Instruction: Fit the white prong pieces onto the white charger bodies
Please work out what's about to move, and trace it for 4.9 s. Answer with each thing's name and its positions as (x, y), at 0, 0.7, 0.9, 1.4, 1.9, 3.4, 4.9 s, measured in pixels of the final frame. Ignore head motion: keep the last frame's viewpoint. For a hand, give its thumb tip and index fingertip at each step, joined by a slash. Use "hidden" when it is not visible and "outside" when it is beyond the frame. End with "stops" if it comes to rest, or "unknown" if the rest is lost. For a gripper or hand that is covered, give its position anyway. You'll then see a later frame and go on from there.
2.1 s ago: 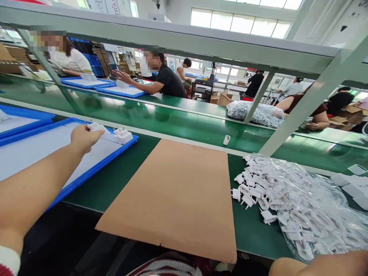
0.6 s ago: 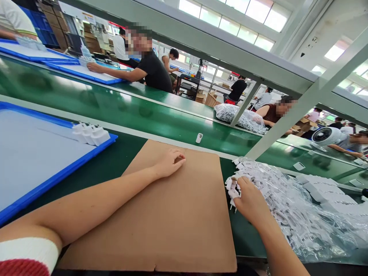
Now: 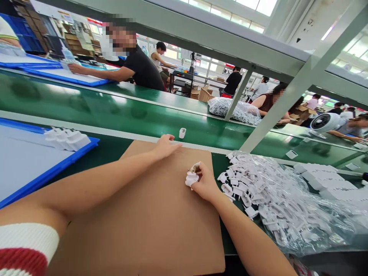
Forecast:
white charger body: (182, 133) (183, 155) (187, 175) (188, 178) (186, 177) (133, 148) hidden
white prong piece: (191, 177) (199, 163) (202, 161) (201, 163) (188, 174) (122, 144) hidden
left hand: (182, 145)/(175, 140) (190, 159)/(187, 154) (192, 179)/(192, 171) (193, 185)/(191, 178) (192, 183)/(189, 180) (139, 152)/(134, 144) unknown
right hand: (187, 184)/(192, 174) (201, 168)/(200, 160) (202, 165)/(204, 158) (199, 164)/(205, 156) (192, 177)/(185, 168) (187, 175)/(189, 162) (183, 186)/(179, 175)

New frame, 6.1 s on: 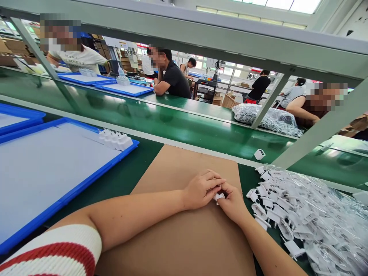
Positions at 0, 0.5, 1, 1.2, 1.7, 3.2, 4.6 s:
left hand: (219, 187)/(228, 182) (218, 187)/(225, 182) (216, 190)/(223, 186) (221, 192)/(226, 185) (218, 186)/(224, 183) (220, 189)/(223, 187) (194, 146)/(191, 138)
right hand: (218, 198)/(213, 194) (219, 200)/(215, 196) (219, 199)/(214, 197) (218, 199)/(213, 196) (212, 203)/(216, 197) (210, 205)/(216, 198) (264, 204)/(249, 200)

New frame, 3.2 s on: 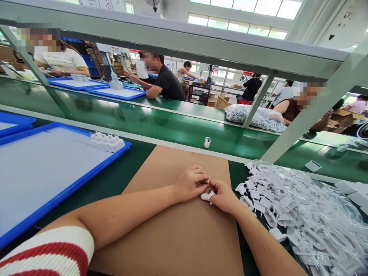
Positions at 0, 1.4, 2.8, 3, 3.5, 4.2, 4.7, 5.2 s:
white charger body: (207, 142) (207, 142) (203, 182) (204, 182) (204, 182) (202, 182) (199, 181) (199, 182)
white prong piece: hidden (241, 191) (214, 174) (211, 177) (214, 176) (215, 178) (205, 181) (205, 181)
left hand: (209, 184)/(211, 181) (185, 145)/(183, 137) (207, 187)/(206, 182) (208, 189)/(207, 182) (207, 190)/(207, 184) (208, 190)/(207, 184) (207, 189)/(204, 186) (207, 189)/(203, 187)
right hand: (199, 198)/(205, 193) (245, 192)/(234, 191) (215, 175)/(213, 174) (212, 178)/(214, 174) (217, 180)/(217, 173) (212, 178)/(219, 167) (206, 181)/(204, 173) (208, 185)/(203, 181)

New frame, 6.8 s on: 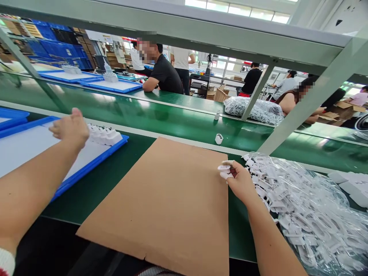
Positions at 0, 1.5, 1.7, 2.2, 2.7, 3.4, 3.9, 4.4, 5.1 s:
white charger body: (219, 139) (206, 176) (204, 175) (198, 173) (199, 174) (117, 123) (55, 124) (83, 128) (83, 128)
white prong piece: (224, 170) (217, 169) (214, 170) (205, 172) (205, 171) (106, 116) (51, 122) hidden hidden
right hand: (223, 174)/(221, 164) (216, 173)/(216, 164) (212, 173)/(215, 165) (209, 175)/(204, 171) (212, 177)/(205, 176) (204, 176)/(202, 164) (199, 183)/(196, 175) (200, 186)/(196, 179) (198, 193)/(204, 185)

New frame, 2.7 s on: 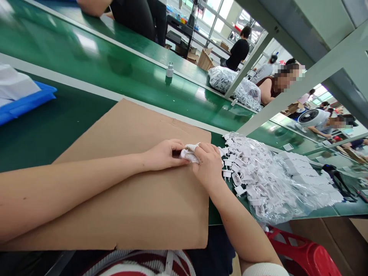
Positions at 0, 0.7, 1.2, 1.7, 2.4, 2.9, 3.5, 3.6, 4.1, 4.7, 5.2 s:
white charger body: (185, 154) outside outside outside stops
white prong piece: (189, 150) outside outside hidden hidden hidden hidden hidden hidden hidden hidden
left hand: (191, 162)/(185, 160) (29, 52)/(7, 32) outside outside (196, 159)/(201, 154) (193, 159)/(199, 155) (192, 159)/(195, 155) (192, 158)/(193, 156) (194, 163)/(196, 159) stops
right hand: (197, 157)/(190, 156) (189, 156)/(187, 142) (182, 163)/(178, 153) (182, 166)/(178, 158) (182, 175)/(188, 165) (185, 180)/(182, 166) (185, 178)/(181, 163) (185, 179)/(181, 163) (184, 187)/(181, 170) (182, 187)/(182, 171) (183, 190)/(181, 170)

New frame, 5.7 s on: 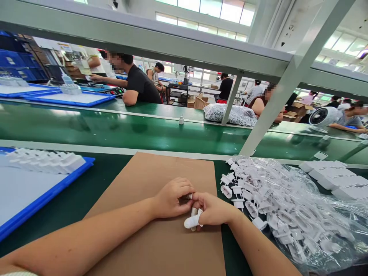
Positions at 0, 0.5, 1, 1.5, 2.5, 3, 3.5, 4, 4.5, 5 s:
white charger body: (276, 153) (276, 153) (276, 153) (276, 153) (276, 153) (276, 153) (276, 153) (203, 146) (199, 186) (191, 193)
white prong piece: hidden hidden hidden hidden (231, 170) (218, 183) (206, 191) (205, 187) (207, 176) (197, 183)
left hand: (191, 199)/(196, 196) (192, 197)/(193, 196) (188, 197)/(182, 199) (188, 198)/(181, 201) (193, 200)/(178, 203) (193, 198)/(178, 202) (194, 181)/(184, 186) (205, 148)/(201, 143) (199, 188)/(201, 171) (197, 198)/(194, 192)
right hand: (186, 237)/(191, 210) (186, 235)/(187, 209) (185, 242)/(178, 210) (185, 242)/(178, 209) (231, 167)/(228, 163) (219, 183)/(218, 182) (202, 202)/(202, 178) (202, 198)/(199, 182) (209, 183)/(208, 170) (199, 186)/(198, 175)

